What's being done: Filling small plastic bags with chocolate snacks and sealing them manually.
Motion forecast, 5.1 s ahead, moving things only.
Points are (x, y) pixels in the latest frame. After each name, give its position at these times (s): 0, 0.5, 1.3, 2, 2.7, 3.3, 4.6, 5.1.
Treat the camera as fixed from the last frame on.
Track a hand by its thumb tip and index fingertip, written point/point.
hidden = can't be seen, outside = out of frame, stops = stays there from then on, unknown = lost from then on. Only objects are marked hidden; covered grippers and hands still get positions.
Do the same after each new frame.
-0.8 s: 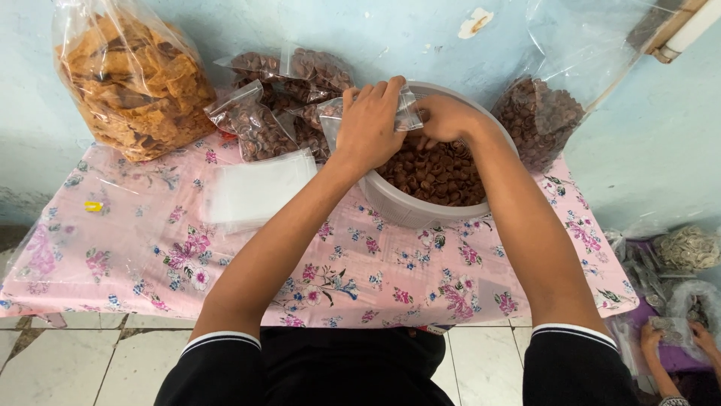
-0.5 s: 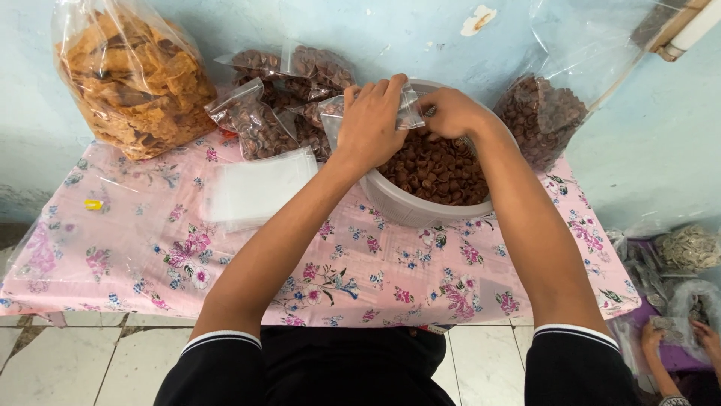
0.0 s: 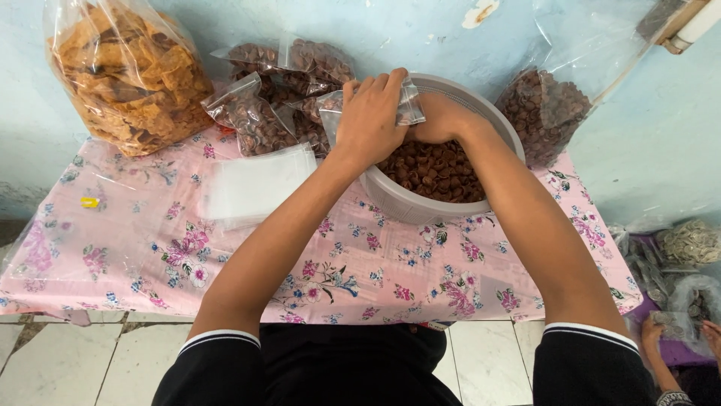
right hand: (413, 130)/(413, 130) (419, 126)/(417, 130) (405, 136)/(401, 131) (386, 145)/(387, 130) (400, 135)/(401, 133) (418, 131)/(419, 132) (415, 134)/(415, 131) (427, 129)/(419, 133)

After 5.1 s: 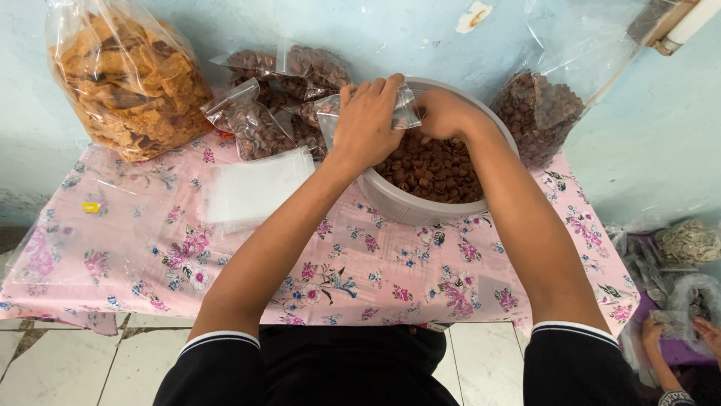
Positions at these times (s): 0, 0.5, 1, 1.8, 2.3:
brown chocolate snack piece: (421, 112) (426, 85) hidden hidden hidden
left hand: (395, 125)/(400, 84) (400, 124)/(396, 72) (399, 123)/(399, 66) stops
right hand: (422, 132)/(415, 136) (425, 78)/(421, 78) (411, 95)/(408, 85) (418, 103)/(409, 99) (410, 144)/(409, 139)

